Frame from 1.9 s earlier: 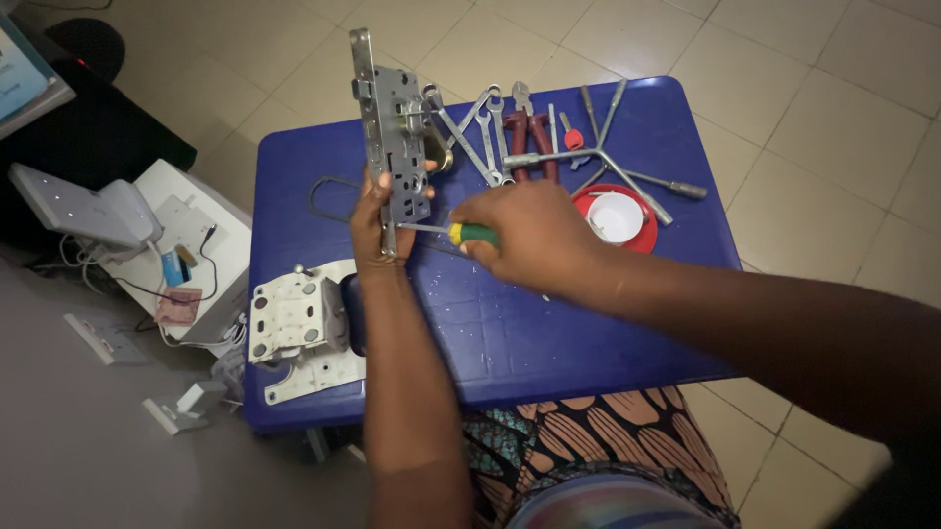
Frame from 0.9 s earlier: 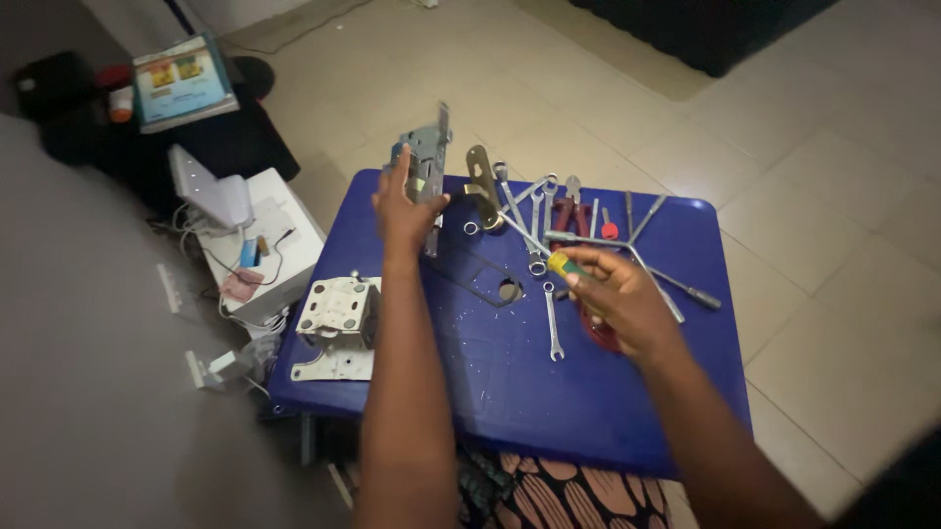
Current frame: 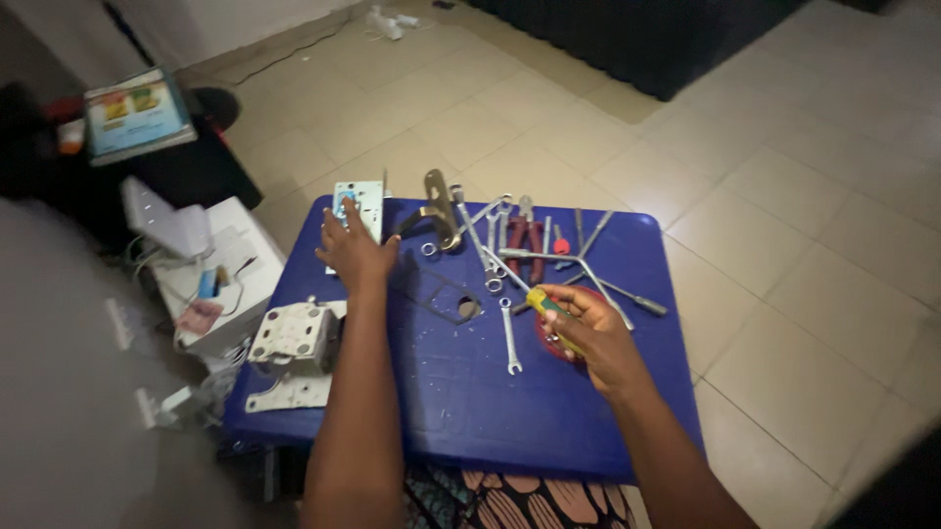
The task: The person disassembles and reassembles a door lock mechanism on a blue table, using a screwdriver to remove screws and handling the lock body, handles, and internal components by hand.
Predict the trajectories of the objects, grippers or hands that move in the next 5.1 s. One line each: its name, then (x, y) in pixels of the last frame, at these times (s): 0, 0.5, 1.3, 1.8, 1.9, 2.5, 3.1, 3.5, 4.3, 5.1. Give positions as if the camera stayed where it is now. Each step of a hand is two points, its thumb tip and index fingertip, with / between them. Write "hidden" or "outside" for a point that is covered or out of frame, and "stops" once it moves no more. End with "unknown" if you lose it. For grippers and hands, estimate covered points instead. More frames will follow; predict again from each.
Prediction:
green and yellow screwdriver: (540, 300) (524, 277) (463, 265) stops
white metal mounting bracket: (294, 351) (294, 351) (294, 351) (294, 351) (294, 351) (319, 358) (429, 352) (440, 354) (444, 346) (430, 346)
left hand: (398, 240)/(344, 197) (426, 312)/(387, 261) (407, 338)/(383, 297) (326, 318)/(292, 284) (253, 311)/(225, 278) (282, 331)/(269, 318) (428, 342)/(397, 305) (448, 347)/(412, 307) (411, 345)/(413, 322) (399, 339)/(394, 310)
right hand: (549, 316)/(539, 291) (526, 305)/(530, 264) (442, 300)/(447, 272) (365, 335)/(371, 294) (329, 365)/(339, 296) (317, 399)/(328, 311) (433, 400)/(451, 310) (452, 396)/(472, 312) (455, 375)/(477, 312) (462, 299)/(465, 277)

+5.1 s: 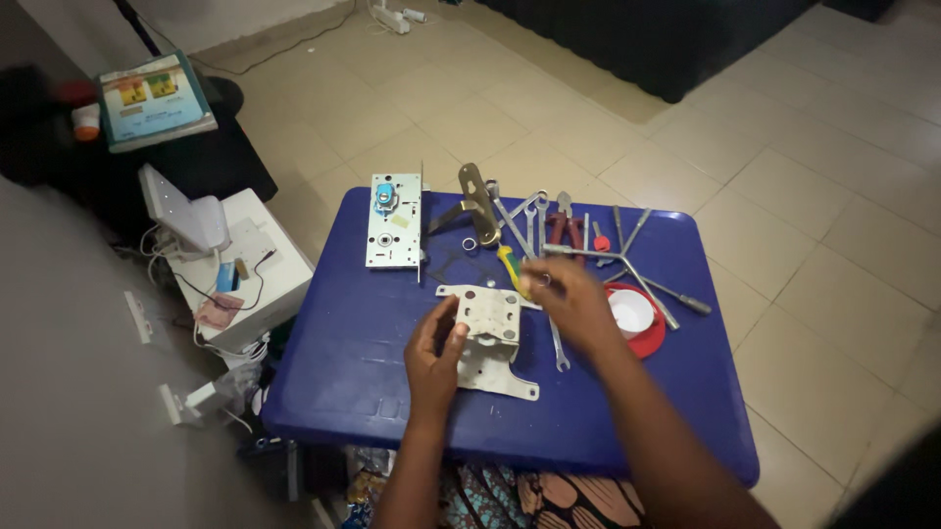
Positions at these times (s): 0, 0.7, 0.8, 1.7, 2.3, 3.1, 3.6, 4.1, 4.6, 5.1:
brass door handle with backplate: (478, 204) (480, 202) (479, 197) (555, 228) (524, 261) (575, 292) (620, 319) (616, 302) (608, 281) (597, 268)
left hand: (462, 326)/(454, 299) (447, 311)/(450, 293) (446, 310)/(451, 292) (513, 316)/(486, 275) (547, 299)/(505, 242) (568, 320)/(561, 267) (585, 351)/(584, 308) (571, 336)/(562, 294) (540, 305)/(544, 298) (520, 288)/(520, 291)
right hand: (522, 290)/(523, 270) (485, 224)/(493, 198) (489, 222)/(494, 195) (567, 305)/(579, 253) (571, 317)/(562, 290) (633, 282)/(623, 257) (678, 285)/(682, 282) (679, 285)/(683, 269) (665, 281)/(683, 251) (649, 280)/(684, 241)

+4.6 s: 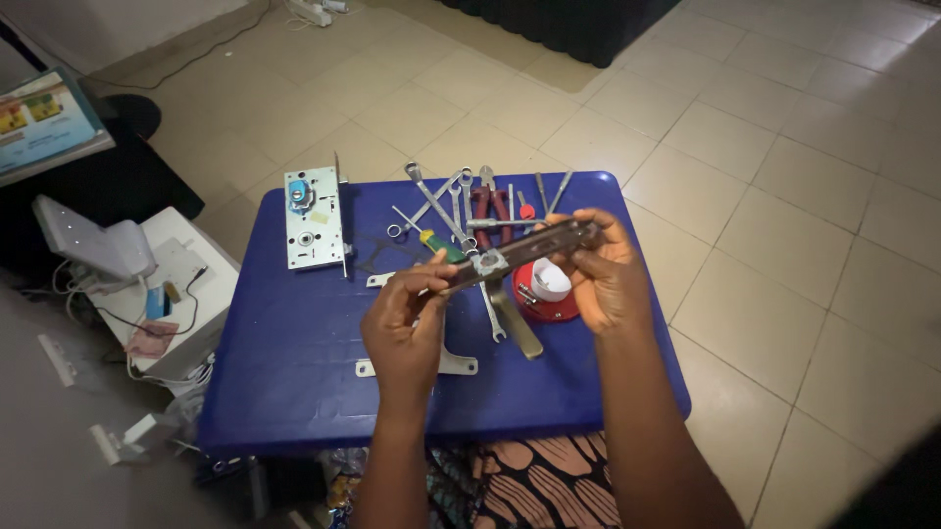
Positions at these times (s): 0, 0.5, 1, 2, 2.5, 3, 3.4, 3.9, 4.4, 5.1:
brass door handle with backplate: (512, 257) (493, 247) (488, 251) (333, 235) (314, 243) (315, 247) (318, 249) (331, 261) (335, 268) (337, 252)
square metal spindle bar: (512, 201) (512, 201) (512, 201) (512, 201) (512, 201) (512, 201) (505, 209) (403, 288) (390, 308) (377, 308)
left hand: (442, 293)/(443, 285) (417, 278)/(413, 281) (416, 285)/(406, 269) (319, 279)/(331, 232) (265, 287)/(317, 238) (269, 287)/(319, 238) (280, 288)/(321, 243) (341, 311)/(325, 271) (358, 329)/(324, 282) (351, 314)/(322, 269)
right hand: (569, 250)/(581, 217) (548, 250)/(573, 207) (542, 241)/(564, 203) (429, 166)/(424, 152) (525, 198)/(520, 185) (508, 195)/(518, 188) (502, 180)/(523, 180) (452, 271)/(453, 273) (432, 304)/(437, 295) (423, 314)/(427, 308)

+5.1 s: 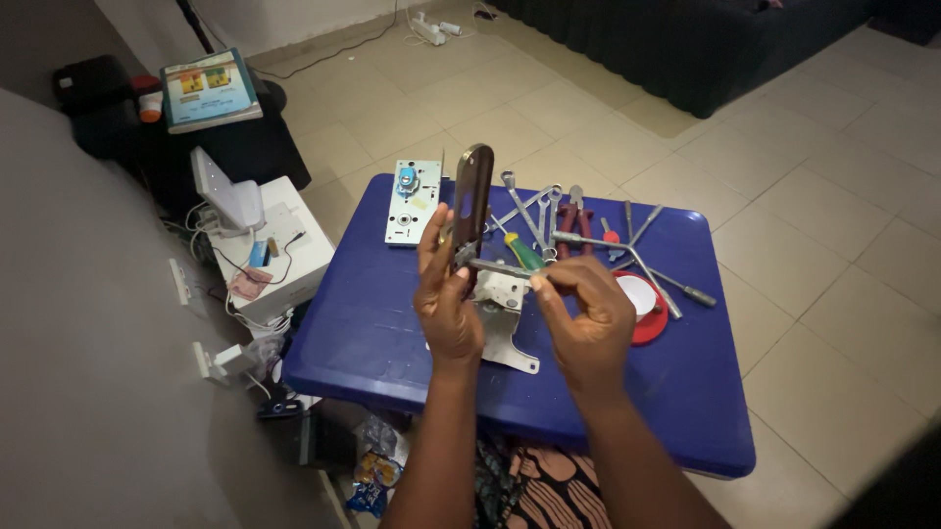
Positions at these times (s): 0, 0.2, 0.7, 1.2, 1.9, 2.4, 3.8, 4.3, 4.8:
brass door handle with backplate: (470, 219) (473, 217) (489, 222) (477, 228) (477, 227) (466, 217) (515, 231) (492, 237) (499, 226)
square metal spindle bar: (503, 267) (508, 265) (508, 268) (493, 276) (471, 272) (443, 262) (468, 259) (470, 209) (469, 216)
left hand: (467, 275)/(456, 229) (474, 265)/(462, 223) (490, 276)/(480, 229) (483, 282)/(466, 235) (468, 286)/(472, 238) (491, 253)/(469, 232) (510, 269)/(461, 224) (452, 252)/(508, 238) (520, 272)/(519, 253)
right hand: (537, 283)/(542, 279) (540, 282)/(542, 283) (520, 285)/(522, 280) (534, 247)/(538, 247) (508, 247)/(525, 254) (508, 240)/(523, 249) (523, 235)/(519, 270) (538, 231)/(537, 213) (525, 245)/(536, 242)

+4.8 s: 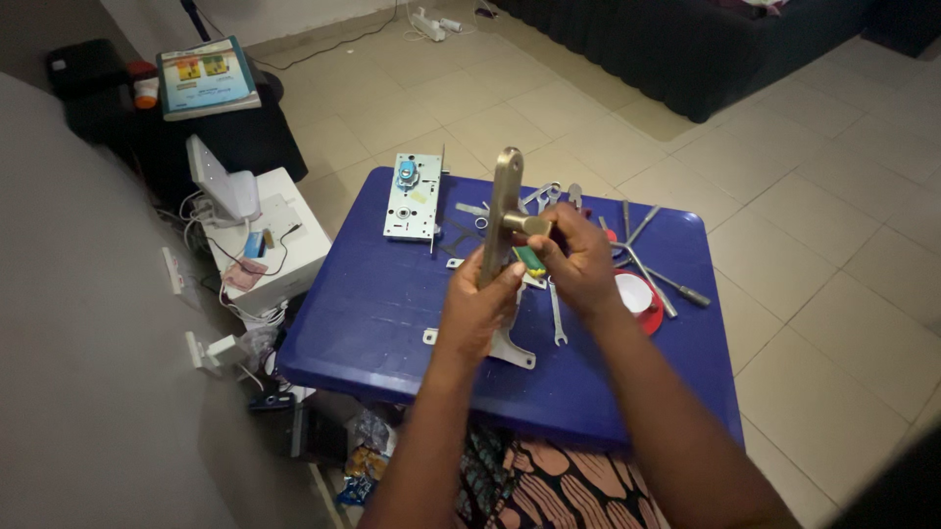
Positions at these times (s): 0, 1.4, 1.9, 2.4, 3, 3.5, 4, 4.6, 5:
brass door handle with backplate: (501, 220) (512, 199) (513, 203) (519, 209) (518, 216) (523, 199) (514, 184) (521, 164) (517, 146)
square metal spindle bar: (472, 210) (487, 178) (489, 191) (490, 194) (493, 205) (489, 190) (485, 174) (491, 156) (490, 131)
left hand: (521, 267)/(521, 249) (543, 233)/(534, 242) (553, 246)/(546, 247) (554, 240)/(542, 242) (557, 247)/(552, 248) (557, 232)/(542, 236) (560, 223)/(553, 225) (531, 216)/(538, 204) (512, 220)/(505, 188)
right hand: (528, 240)/(538, 238) (528, 238)/(559, 261) (550, 217)/(569, 202) (562, 230)/(560, 254) (556, 239)/(571, 207) (568, 225)/(553, 235) (608, 188)/(645, 153) (507, 201)/(513, 179) (497, 171)/(498, 156)

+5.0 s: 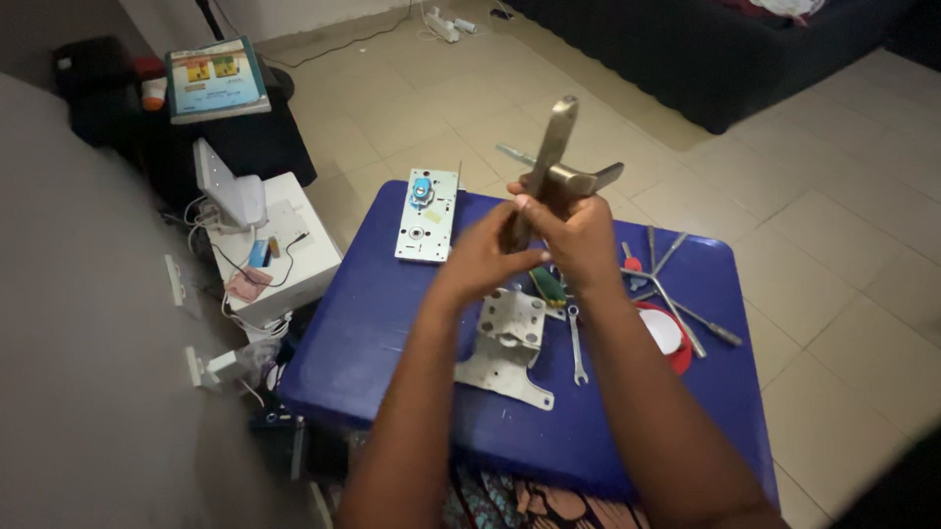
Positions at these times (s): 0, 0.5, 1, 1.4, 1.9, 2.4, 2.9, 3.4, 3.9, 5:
silver mortise lock body: (428, 215) (430, 204) (437, 211) (435, 211) (440, 220) (428, 232) (411, 199) (416, 214) (439, 235) (441, 240)
brass door handle with backplate: (545, 172) (524, 179) (534, 182) (526, 182) (520, 183) (506, 200) (495, 203) (488, 204) (471, 215) (476, 222)
square metal spindle bar: (516, 154) (506, 159) (514, 162) (507, 164) (497, 164) (479, 189) (481, 192) (462, 188) (445, 204) (451, 210)
left hand: (536, 252)/(529, 214) (445, 233)/(408, 206) (434, 227)/(411, 201) (417, 217)/(406, 196) (390, 193)/(408, 199) (377, 200)/(404, 207) (347, 195)/(379, 166) (330, 200)/(407, 167) (351, 191)/(430, 178) (354, 190)/(432, 185)
right hand: (524, 202)/(525, 184) (507, 198)/(520, 194) (516, 192)/(523, 189) (512, 194)/(519, 189) (507, 203)/(512, 196) (498, 215)/(491, 202) (485, 210)/(482, 204) (476, 222)/(484, 212) (463, 236)/(473, 225) (468, 241)/(476, 229)

